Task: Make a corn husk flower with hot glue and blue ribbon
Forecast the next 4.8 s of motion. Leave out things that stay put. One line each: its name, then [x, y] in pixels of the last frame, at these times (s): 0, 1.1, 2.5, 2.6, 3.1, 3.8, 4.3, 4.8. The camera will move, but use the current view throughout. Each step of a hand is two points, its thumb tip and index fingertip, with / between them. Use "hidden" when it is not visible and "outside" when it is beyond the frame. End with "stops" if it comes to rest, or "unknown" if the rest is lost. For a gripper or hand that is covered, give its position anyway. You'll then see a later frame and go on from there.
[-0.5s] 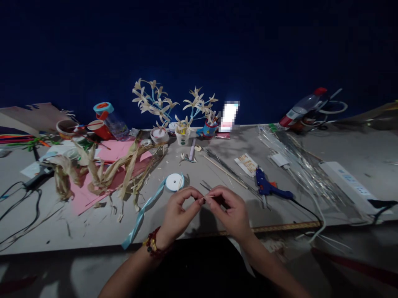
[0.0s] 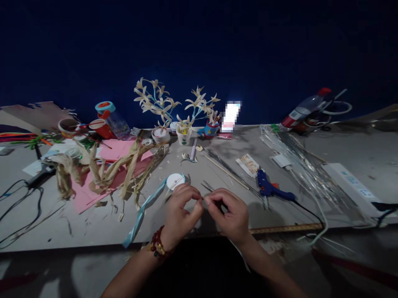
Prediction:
small corn husk petal: [203, 199] [209, 196] [211, 198] [209, 198] [208, 196] [207, 199] [204, 198] hidden
left hand: [199, 199]/[201, 205] [199, 195]/[201, 201] [207, 198]/[210, 203] [204, 197]/[207, 203] [203, 198]/[206, 203] [198, 202]/[201, 209] [195, 202]/[198, 209] [195, 202]/[198, 209]
right hand: [209, 200]/[209, 205] [216, 197]/[216, 202] [214, 198]/[213, 202] [214, 199]/[213, 202] [212, 198]/[210, 198] [213, 202]/[209, 197] [212, 201]/[210, 198] [220, 196]/[217, 194]

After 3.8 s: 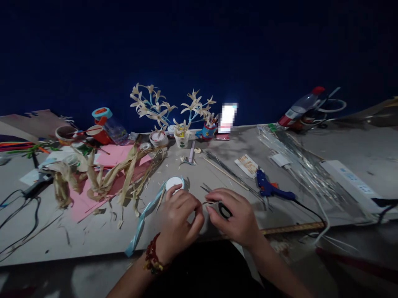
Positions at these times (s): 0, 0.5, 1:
right hand: [212, 205]/[208, 201] [212, 204]/[209, 201] [220, 199]/[216, 197]

